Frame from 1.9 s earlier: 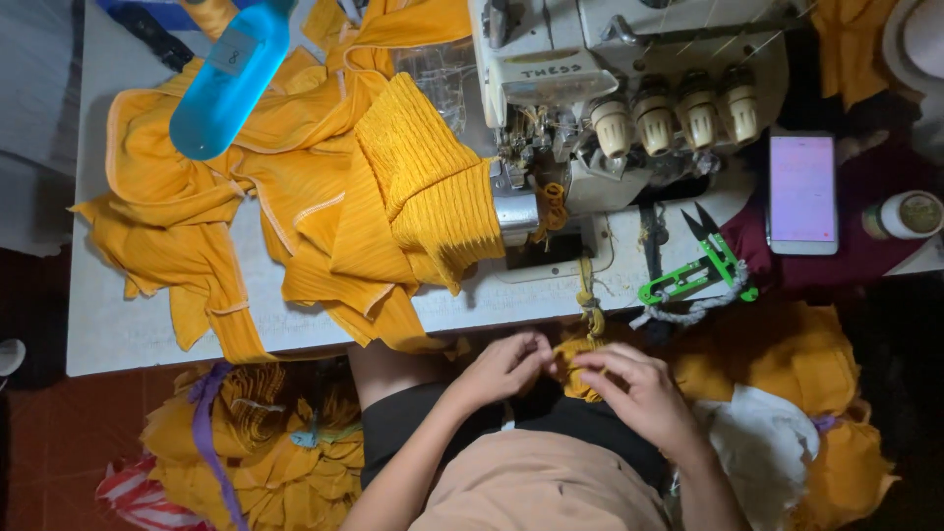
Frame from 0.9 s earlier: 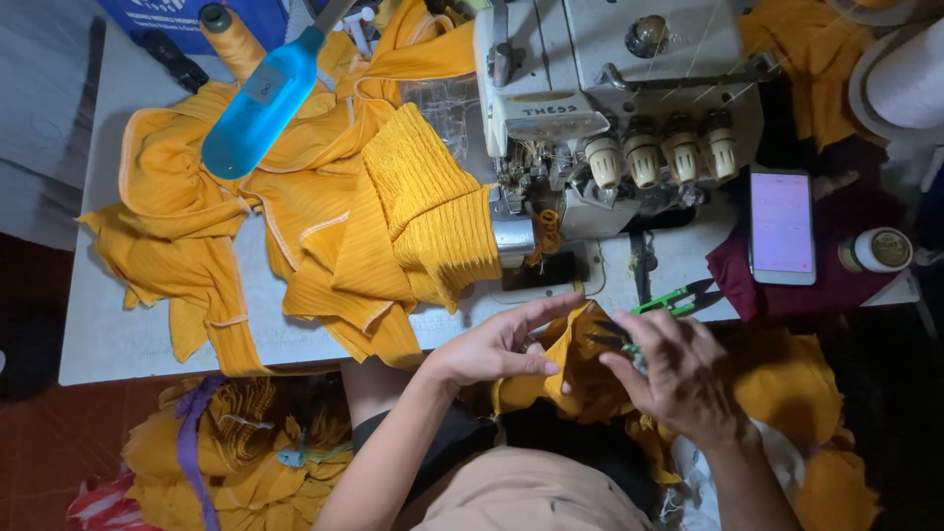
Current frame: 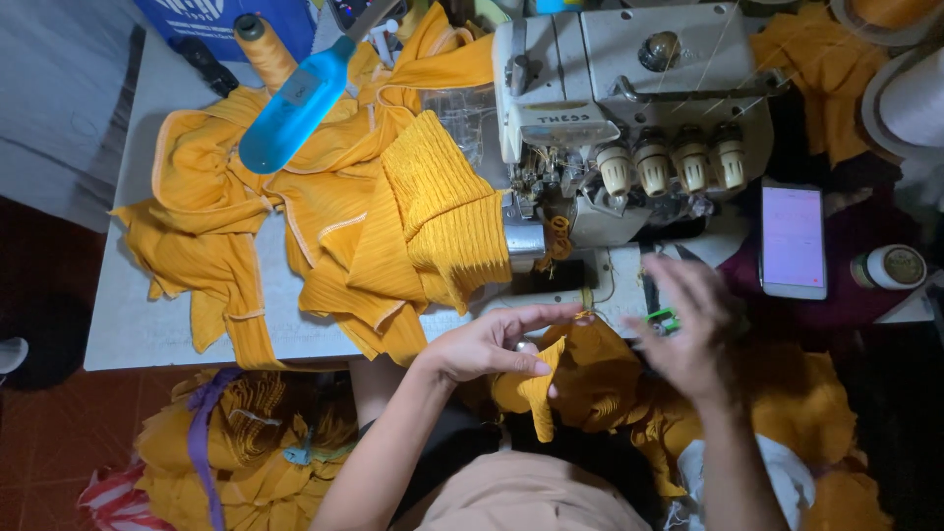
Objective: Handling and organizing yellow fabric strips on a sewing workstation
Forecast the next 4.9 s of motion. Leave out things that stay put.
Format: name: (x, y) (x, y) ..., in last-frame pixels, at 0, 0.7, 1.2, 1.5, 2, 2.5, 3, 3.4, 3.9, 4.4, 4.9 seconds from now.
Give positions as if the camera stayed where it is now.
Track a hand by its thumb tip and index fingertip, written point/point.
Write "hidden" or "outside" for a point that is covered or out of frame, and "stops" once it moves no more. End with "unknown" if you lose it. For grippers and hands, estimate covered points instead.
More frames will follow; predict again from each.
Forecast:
green thread snips: (664, 319) (699, 289) stops
yellow ribbed fabric piece: (543, 381) (646, 333) (629, 368) (537, 424) (520, 389) (539, 426) (510, 354) (486, 296) (463, 313) (470, 329) (475, 327)
long yellow fabric strip: hidden (387, 425) (360, 412) (436, 381) (497, 366) (529, 394) (422, 351) (208, 271) stops
left hand: (547, 370)/(579, 309) (321, 454)/(322, 443) (328, 404)/(324, 400) (405, 362)/(403, 358) (486, 404)/(489, 320) (503, 383)/(516, 373) (126, 384)/(141, 385) (424, 262)/(427, 229) (471, 291)/(454, 291) (452, 307)/(456, 297) (449, 307)/(473, 294)
right hand: (620, 311)/(642, 269) (676, 301)/(683, 301) (633, 349)/(624, 350) (514, 447)/(495, 402) (533, 368)/(512, 364) (542, 401)/(517, 403) (667, 351)/(659, 341) (505, 321)/(483, 309) (507, 320)/(486, 271) (485, 301)/(476, 304) (501, 302)/(484, 298)

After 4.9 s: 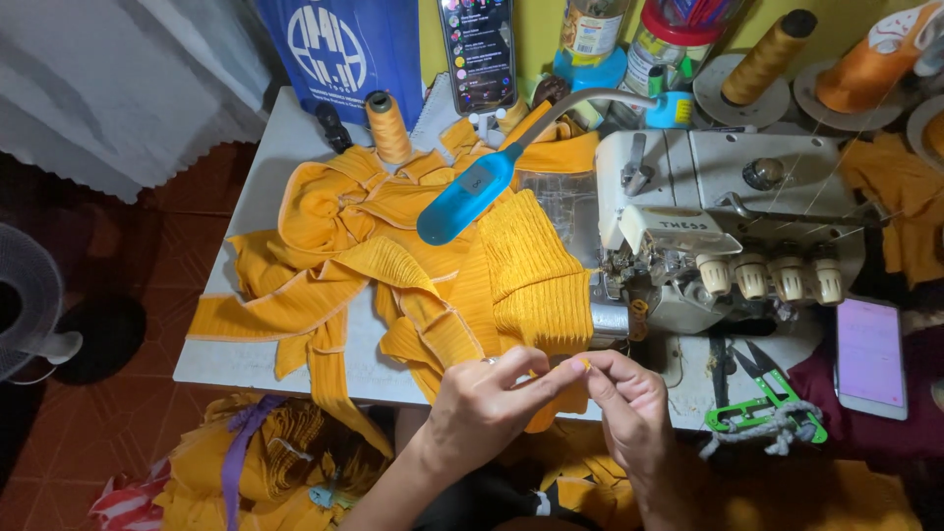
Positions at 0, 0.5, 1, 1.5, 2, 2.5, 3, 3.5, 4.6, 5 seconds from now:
yellow ribbed fabric piece: (561, 391) (561, 372) (555, 321) (559, 320) (552, 321) (557, 329) (572, 318) (596, 359) (603, 359) (607, 359)
yellow ribbed garment: (499, 283) (499, 283) (499, 283) (457, 272) (475, 290) (471, 274) (498, 269) (511, 275) (540, 283) (545, 285)
left hand: (550, 370)/(582, 362) (542, 351)/(550, 338) (532, 286)/(555, 282) (553, 290)/(550, 281) (558, 240)/(558, 230) (569, 261)/(561, 267) (561, 311)/(581, 291) (589, 342)/(616, 316) (602, 380)/(609, 376) (620, 379)/(600, 384)
right hand: (588, 371)/(570, 364) (591, 339)/(582, 335) (589, 273)/(584, 278) (595, 289)/(580, 274) (608, 319)/(583, 274) (604, 305)/(592, 307) (601, 309)/(600, 282) (616, 369)/(618, 365) (641, 386)/(611, 361) (645, 388)/(615, 385)

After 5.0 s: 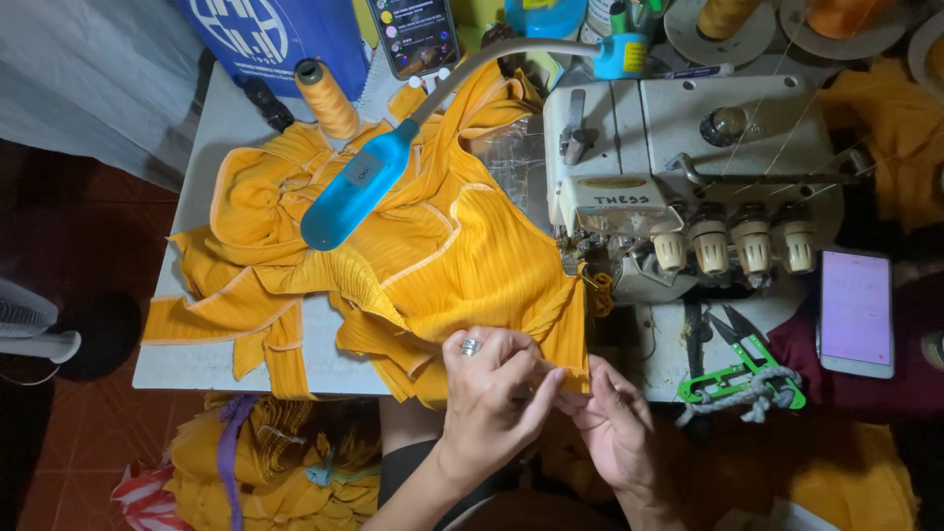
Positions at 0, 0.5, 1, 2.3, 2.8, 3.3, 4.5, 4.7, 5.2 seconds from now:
yellow ribbed fabric piece: (561, 342) (563, 342) (561, 342) (553, 334) (548, 358) (546, 323) (532, 275) (525, 251) hidden
yellow ribbed garment: (479, 273) (482, 273) (483, 268) (483, 278) (475, 262) (464, 238) (463, 228) (462, 214) (461, 196)
left hand: (562, 371)/(541, 378) (566, 370)/(547, 379) (551, 354)/(518, 318) (569, 406)/(576, 391) (554, 324)/(556, 314) (527, 296)/(548, 279) (527, 336)/(558, 285) (516, 320)/(551, 288) (534, 285)/(541, 225)
right hand: (599, 373)/(569, 370) (597, 379)/(572, 371) (576, 365)/(565, 371) (591, 373)/(590, 404) (569, 379)/(559, 384) (571, 344)/(559, 373) (575, 297)/(580, 342) (572, 283)/(579, 327) (565, 332)/(564, 375)

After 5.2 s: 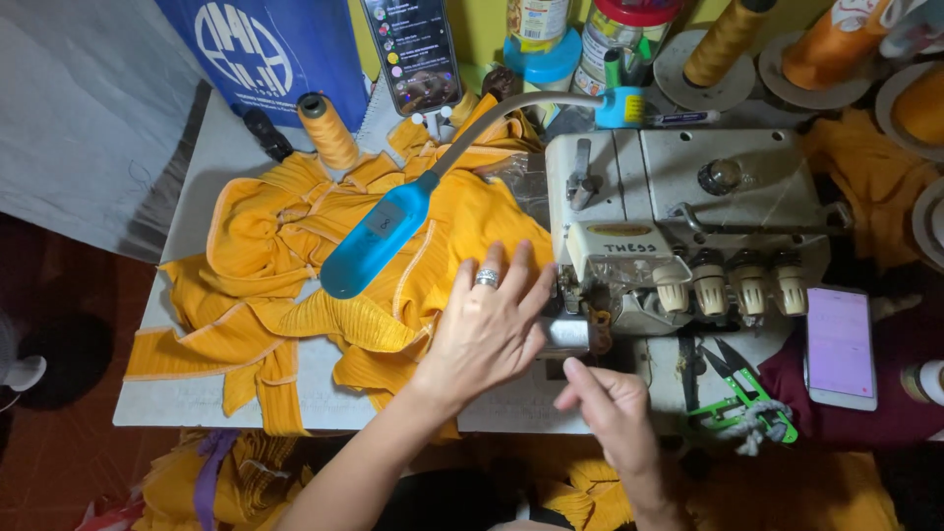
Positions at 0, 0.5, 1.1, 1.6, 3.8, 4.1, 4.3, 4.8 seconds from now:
yellow ribbed garment: (472, 236) (451, 328) (487, 343) (511, 356) (528, 407) (515, 415) (512, 380) (521, 348)
long yellow fabric strip: (239, 336) (239, 336) (239, 336) (293, 422) outside outside outside (723, 524)
left hand: (544, 324)/(550, 266) (548, 370)/(548, 307) (579, 385)/(590, 316) (485, 524)/(473, 464) outside/(569, 525) outside/(396, 429) outside/(412, 432) (529, 447)/(519, 438)
right hand: (572, 369)/(572, 413) (528, 397)/(531, 405) (557, 426)/(573, 404) (528, 466)/(531, 462) outside outside outside outside

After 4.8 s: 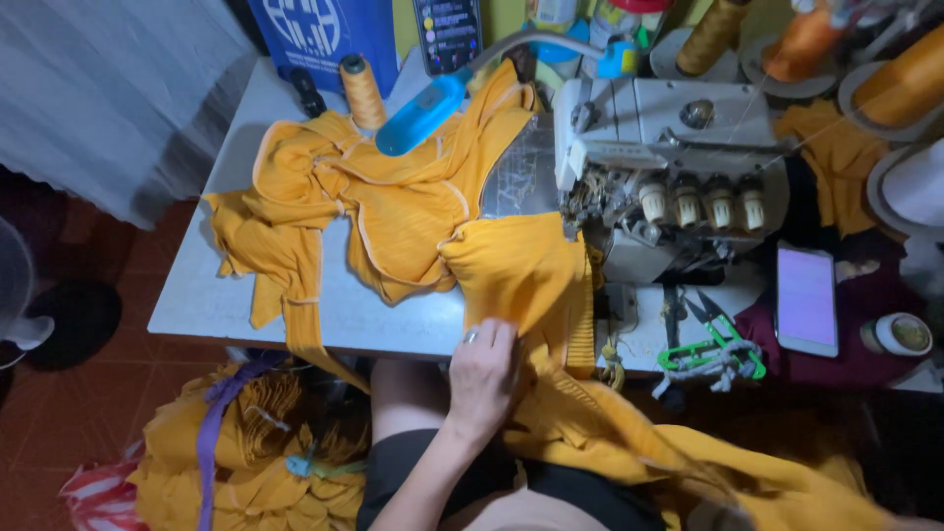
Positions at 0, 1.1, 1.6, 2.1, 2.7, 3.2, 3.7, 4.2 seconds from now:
yellow ribbed garment: (519, 280) (530, 264) (524, 293) (508, 276) (503, 273) (500, 291) (495, 291) (510, 333)
long yellow fabric strip: (693, 450) (512, 202) (400, 98) (429, 178) stops
left hand: (523, 350)/(514, 340) (523, 190)/(540, 164) (320, 12)/(305, 12) (516, 374)/(498, 372) (497, 344)/(499, 356) (548, 382)/(556, 362) (431, 408)/(430, 403) (389, 474)/(391, 497)

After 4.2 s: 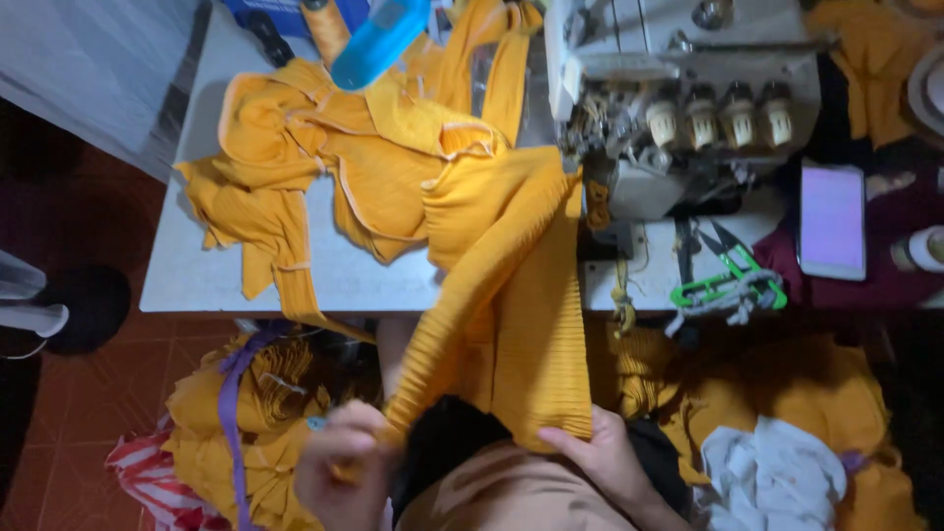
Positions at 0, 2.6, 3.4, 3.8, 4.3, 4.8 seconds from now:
yellow ribbed garment: (509, 280) (505, 251) (503, 131) (487, 99) (472, 85) (482, 161)
left hand: (388, 437)/(393, 459) (466, 262)/(464, 205) (536, 182)/(528, 142) (554, 167)/(532, 152) (532, 117)/(509, 71) (491, 164)/(492, 117)
right hand: (542, 432)/(543, 413) (557, 394)/(557, 352) (588, 257)/(589, 232) (594, 194)/(574, 179) (590, 250)/(568, 239) (507, 257)/(505, 252)

